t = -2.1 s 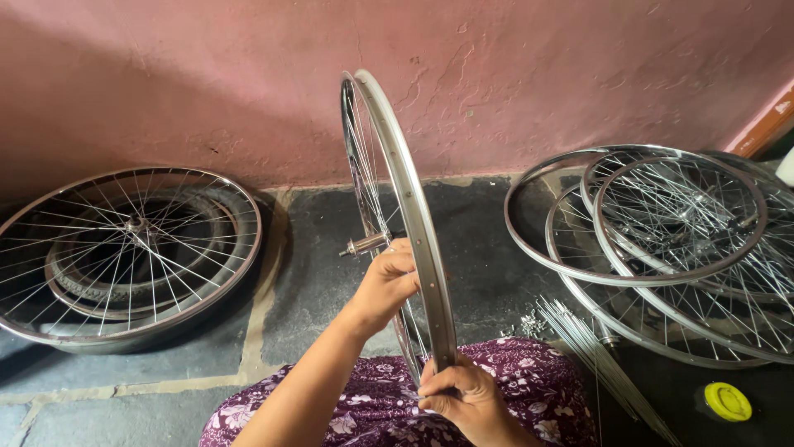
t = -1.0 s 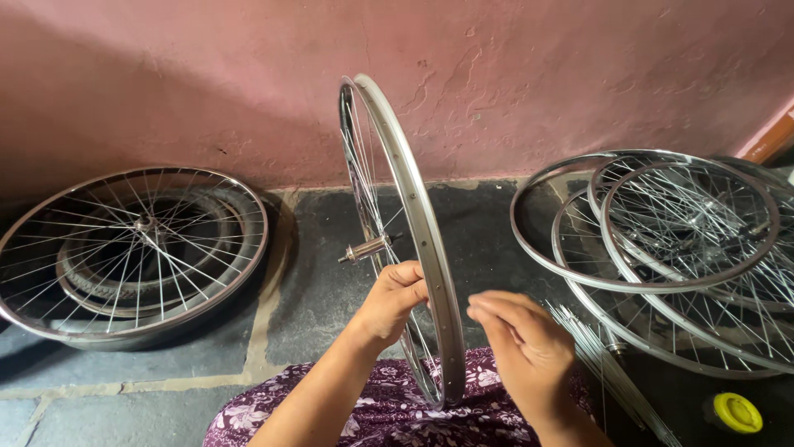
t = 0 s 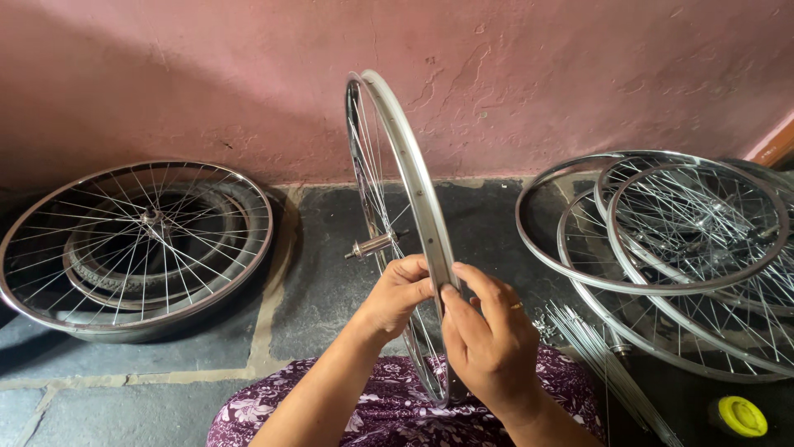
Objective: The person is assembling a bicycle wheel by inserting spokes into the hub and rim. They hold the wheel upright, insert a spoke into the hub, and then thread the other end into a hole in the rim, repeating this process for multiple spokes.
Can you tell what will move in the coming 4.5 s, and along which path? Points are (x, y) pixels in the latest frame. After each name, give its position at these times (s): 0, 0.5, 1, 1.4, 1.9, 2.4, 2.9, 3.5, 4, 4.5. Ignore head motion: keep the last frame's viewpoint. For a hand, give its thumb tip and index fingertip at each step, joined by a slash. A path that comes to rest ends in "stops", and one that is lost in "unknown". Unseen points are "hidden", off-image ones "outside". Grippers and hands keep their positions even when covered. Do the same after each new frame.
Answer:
partly laced silver bicycle wheel: (395, 240) (393, 239) (395, 238) (393, 238) (394, 239) (391, 231) (344, 226) (355, 234) stops
left hand: (437, 285)/(447, 276) (433, 285)/(448, 278) (433, 288)/(442, 280) (432, 282)/(441, 284) (431, 288)/(441, 284) (395, 269)/(414, 244) (264, 296)/(264, 242) (254, 323)/(268, 265) (272, 323)/(285, 269) (291, 318)/(294, 270)
right hand: (450, 304)/(448, 287) (449, 314)/(444, 288) (430, 366)/(468, 323) (431, 369)/(468, 327) (431, 368)/(468, 328) (404, 371)/(443, 318) (385, 335)/(380, 305) (385, 214)/(388, 220) (396, 201)/(400, 201) (353, 250)/(333, 228)

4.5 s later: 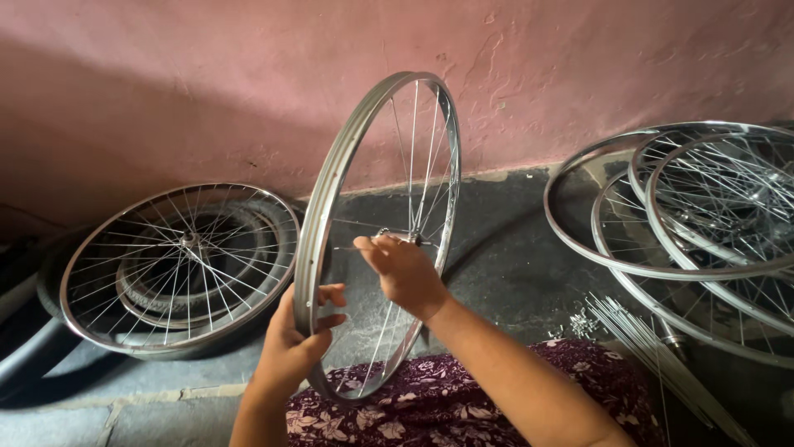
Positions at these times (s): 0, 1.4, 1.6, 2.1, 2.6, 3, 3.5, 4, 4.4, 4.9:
partly laced silver bicycle wheel: (385, 238) (390, 242) (384, 251) (374, 255) (387, 244) (386, 244) (401, 240) (394, 239) (400, 236) (407, 231)
left hand: (326, 331)/(325, 283) (360, 358)/(348, 330) (355, 325)/(341, 274) (322, 401)/(321, 360) (319, 374)/(306, 302) (323, 380)/(315, 305) (344, 364)/(343, 289) (330, 361)/(333, 288) (338, 356)/(338, 283) (347, 350)/(350, 278)
right hand: (381, 258)/(359, 238) (383, 248)/(381, 244) (371, 269)/(369, 269) (531, 317)/(526, 297) (655, 367)/(652, 351) (634, 340)/(630, 331) (599, 325)/(600, 326) (583, 351)/(582, 345) (557, 362)/(551, 353) (533, 355)/(522, 340)

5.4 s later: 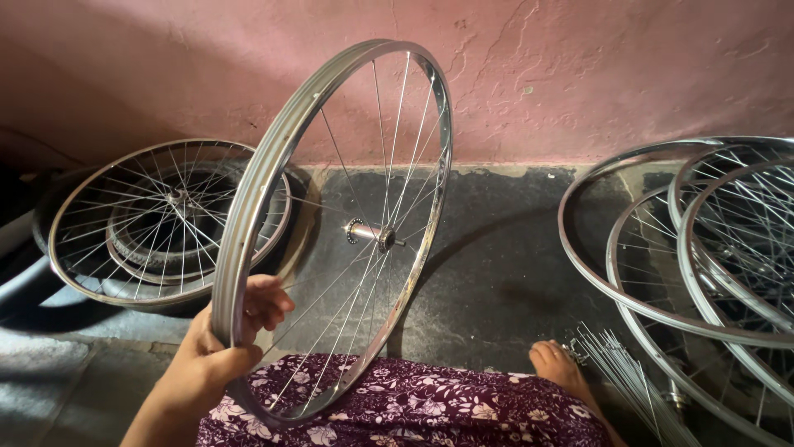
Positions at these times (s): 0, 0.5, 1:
partly laced silver bicycle wheel: (354, 231) (355, 237) (358, 262)
left hand: (253, 359)/(276, 284) (342, 332)/(339, 298) (364, 379)/(405, 350)
right hand: (525, 364)/(525, 345) (520, 394)/(517, 380) outside/(368, 443)

